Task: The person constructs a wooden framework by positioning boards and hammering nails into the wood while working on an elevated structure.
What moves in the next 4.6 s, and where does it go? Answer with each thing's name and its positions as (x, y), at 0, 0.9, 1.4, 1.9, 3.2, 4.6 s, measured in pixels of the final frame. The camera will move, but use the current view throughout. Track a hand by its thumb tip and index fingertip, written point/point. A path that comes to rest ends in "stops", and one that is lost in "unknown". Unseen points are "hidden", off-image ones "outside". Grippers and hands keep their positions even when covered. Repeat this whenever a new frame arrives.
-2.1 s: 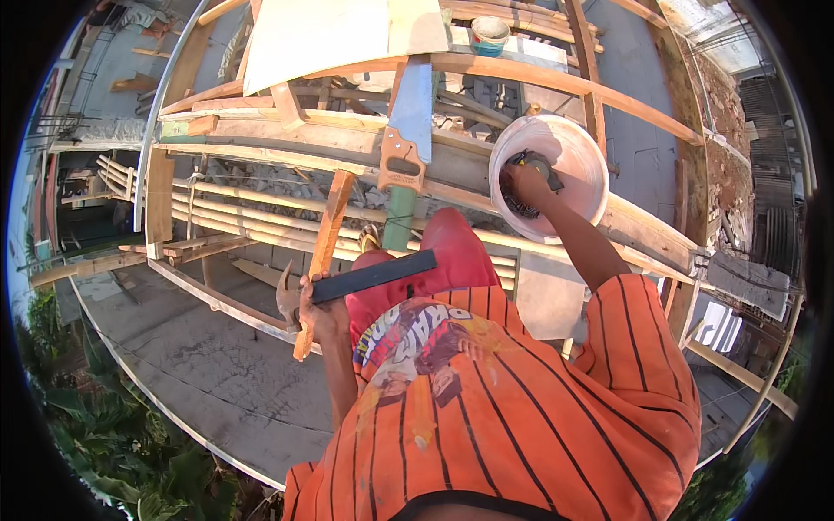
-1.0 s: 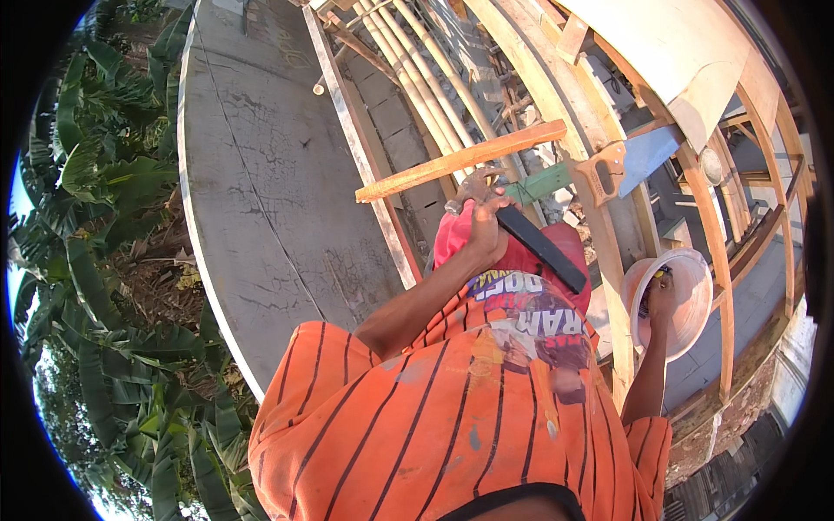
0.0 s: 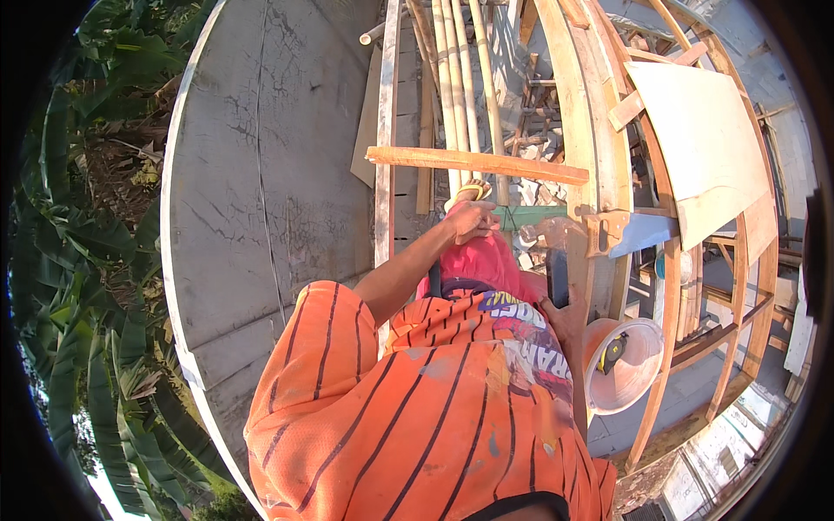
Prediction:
claw hammer with black handle: (558, 274) (563, 271) (554, 267) (545, 266) (575, 270) (650, 228)
short orange-brown wooden board: (477, 162) (478, 169) (474, 171) (481, 172) (486, 171) (491, 191)
left hand: (489, 221)/(498, 211) (428, 159)/(430, 164) (423, 165)/(423, 167) (443, 177)/(444, 181) (473, 181)/(481, 162) (476, 194)/(487, 182)
right hand: (541, 296)/(555, 296) (551, 301)/(569, 290) (543, 300)/(559, 287) (533, 299)/(552, 288) (564, 277)/(564, 265) (645, 232)/(649, 228)

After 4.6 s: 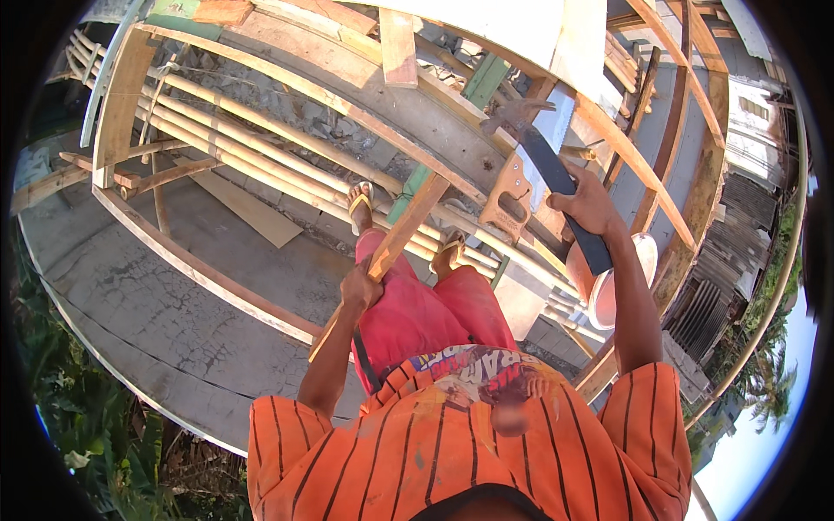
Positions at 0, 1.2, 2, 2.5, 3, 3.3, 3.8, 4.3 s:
claw hammer with black handle: (554, 176) (538, 309) (497, 281) (532, 256) (419, 283) (278, 352) (279, 357) (275, 367)
short orange-brown wooden board: (384, 258) (356, 286) (356, 286) (365, 238) (364, 262) (357, 251) (335, 248) (322, 252)
left hand: (380, 277)/(373, 252) (521, 323)/(512, 319) (389, 339)/(393, 338) (313, 305)/(326, 288) (325, 303)/(336, 304) (320, 296)/(329, 302) (315, 298)/(323, 303) (312, 300)/(323, 304)
right hand: (553, 201)/(550, 164) (533, 293)/(519, 299) (504, 287)/(499, 289) (529, 262)/(534, 263) (440, 303)/(443, 287) (292, 361)/(276, 346) (277, 360)/(275, 354) (272, 368)/(267, 376)

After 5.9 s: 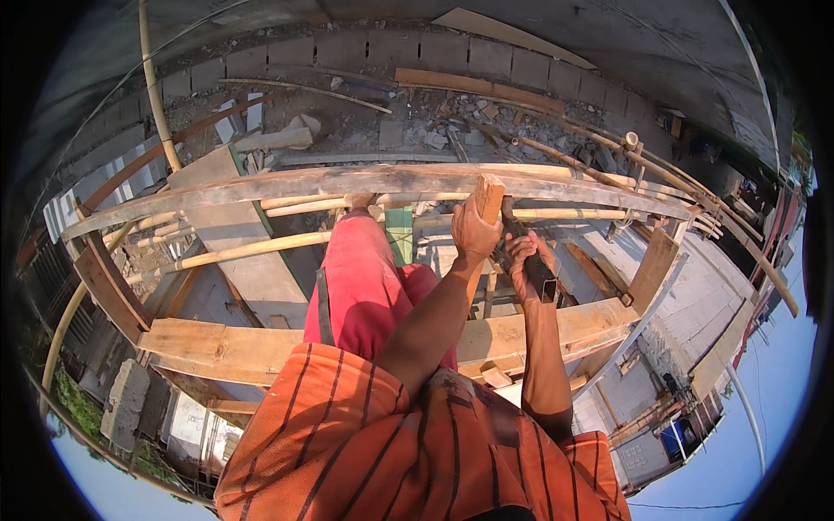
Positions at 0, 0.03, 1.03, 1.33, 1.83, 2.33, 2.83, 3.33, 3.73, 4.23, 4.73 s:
claw hammer with black handle: (526, 253) (526, 251) (497, 323) (464, 370) (459, 400) (454, 382) (451, 381) (447, 386) (471, 367) (506, 338) (545, 301)
short orange-brown wooden board: (482, 234) (483, 234) (460, 264) (448, 262) (445, 271) (439, 268) (438, 295) (443, 219) (454, 198) stops
left hand: (495, 219)/(480, 193) (494, 217)/(479, 191) (477, 213)/(457, 193) (460, 202)/(439, 182) (463, 185)/(442, 183) (476, 180)/(448, 178) (469, 186)/(445, 179) (462, 190)/(440, 176) (469, 203)/(449, 182) (470, 207)/(453, 188) (467, 205)/(454, 189)
right hand: (531, 232)/(508, 232) (533, 229)/(510, 229) (491, 325)/(486, 316) (460, 367)/(457, 362) (456, 401)/(453, 402) (444, 387)/(444, 392) (441, 385)/(443, 390) (438, 387)/(443, 391) (464, 382)/(470, 382) (526, 355)/(528, 347) (544, 305)/(538, 299)

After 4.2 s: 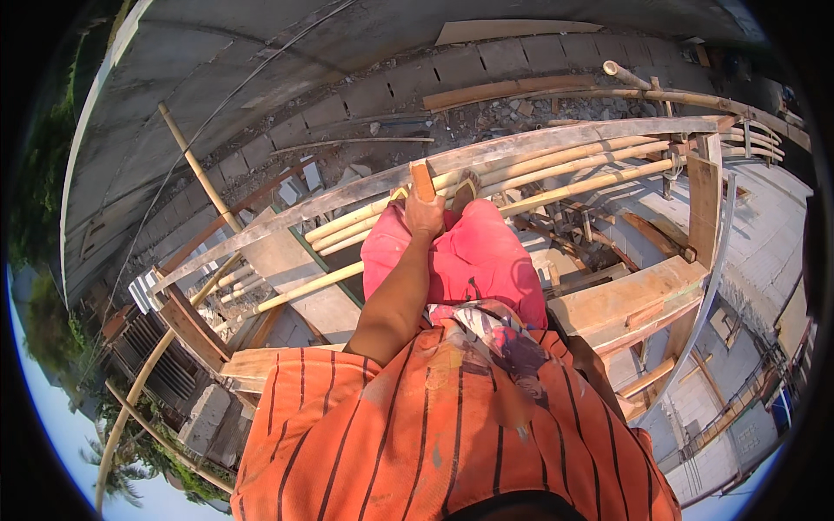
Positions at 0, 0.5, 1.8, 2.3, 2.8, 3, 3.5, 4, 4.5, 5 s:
claw hammer with black handle: (522, 320) (548, 269) (509, 251) (512, 241) (509, 232) (528, 242) (518, 246) (549, 215) (545, 203) (541, 206)
short orange-brown wooden board: (424, 189) (422, 188) (424, 193) (425, 196) (427, 197) (426, 191) (440, 188) (452, 176) (452, 165) (442, 169)
left hand: (441, 196)/(424, 185) (436, 195)/(425, 185) (439, 202)/(421, 190) (438, 204)/(426, 194) (443, 207)/(428, 196) (441, 202)/(424, 190) (460, 199)/(440, 182) (471, 192)/(443, 175) (472, 177)/(444, 160) (461, 182)/(434, 167)
right hand: (557, 337)/(561, 328) (545, 273)/(540, 269) (509, 236)/(503, 242) (514, 227)/(507, 231) (510, 226)/(503, 238) (527, 230)/(521, 243) (517, 243)/(512, 252) (551, 216)/(552, 221) (550, 198)/(556, 208) (543, 210)/(547, 216)

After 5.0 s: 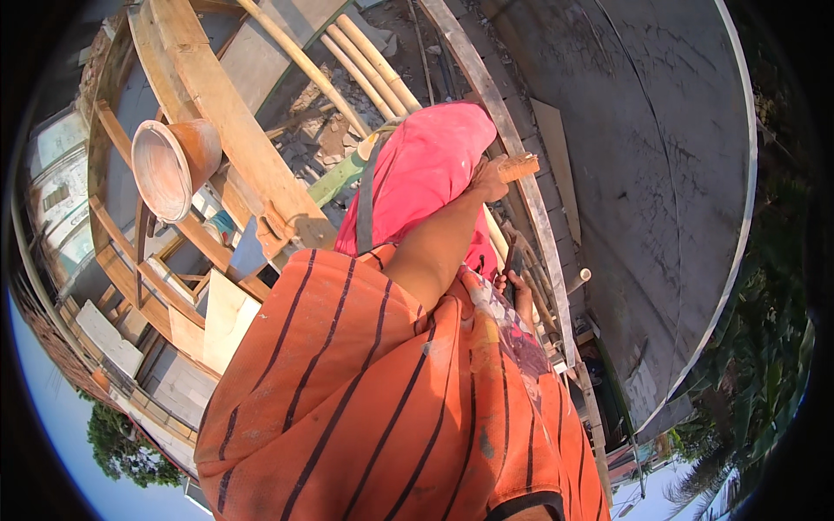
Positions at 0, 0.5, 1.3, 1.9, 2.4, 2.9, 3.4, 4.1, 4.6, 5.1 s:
claw hammer with black handle: (512, 267) (504, 265) (534, 250) (537, 232) (544, 225) (574, 220) (590, 224) (548, 219) (557, 228) (565, 223)
short orange-brown wooden board: (513, 171) (514, 170) (491, 180) (491, 180) (491, 180) (491, 180) (491, 180) (491, 180) (495, 175) (503, 176)
small metal nail: hidden hidden (518, 135) (517, 156) (524, 167) stops
left hand: (499, 186)/(502, 156) (500, 181)/(487, 141) (536, 143)/(537, 142) (535, 153)/(533, 154) (542, 164)/(536, 166) (537, 163)/(534, 167) (539, 167)/(533, 169) (533, 164)/(527, 166) (492, 186)/(488, 163) (500, 188)/(501, 169)
right hand: (511, 270)/(505, 275) (497, 271)/(491, 274) (508, 270)/(520, 265) (520, 253)/(527, 246) (537, 246)/(539, 244) (562, 243)/(569, 237) (575, 243)/(581, 236) (545, 243)/(550, 235) (549, 248)/(555, 239) (554, 240)/(559, 233)

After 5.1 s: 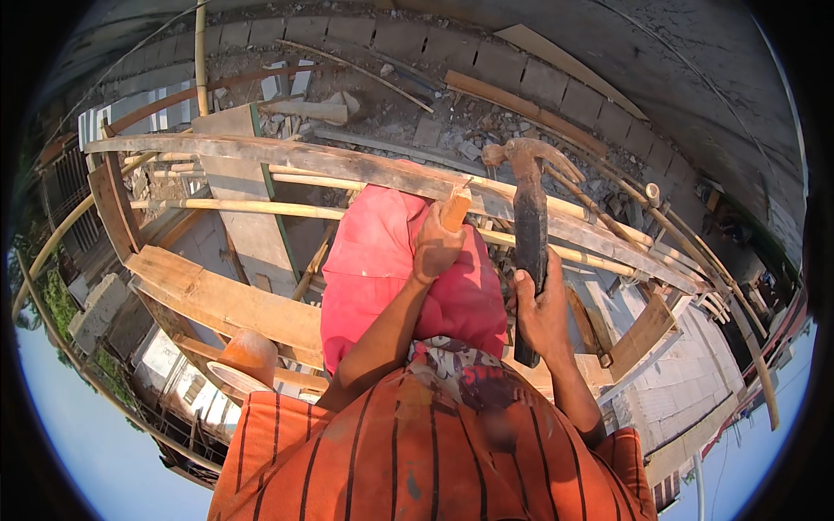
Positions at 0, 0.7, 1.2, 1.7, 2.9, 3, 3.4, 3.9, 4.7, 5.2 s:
claw hammer with black handle: (530, 234) (715, 269) (731, 248) (724, 268) (716, 293) (499, 249) (714, 266) (621, 257) hidden hidden
right hand: (522, 273)/(533, 249) (652, 278)/(676, 254) (703, 257)/(719, 216) (712, 275)/(711, 241) (722, 265)/(734, 235) (519, 264)/(536, 242) (682, 244)/(707, 229) (573, 299)/(598, 276) (487, 371)/(490, 373) (418, 404)/(416, 406)

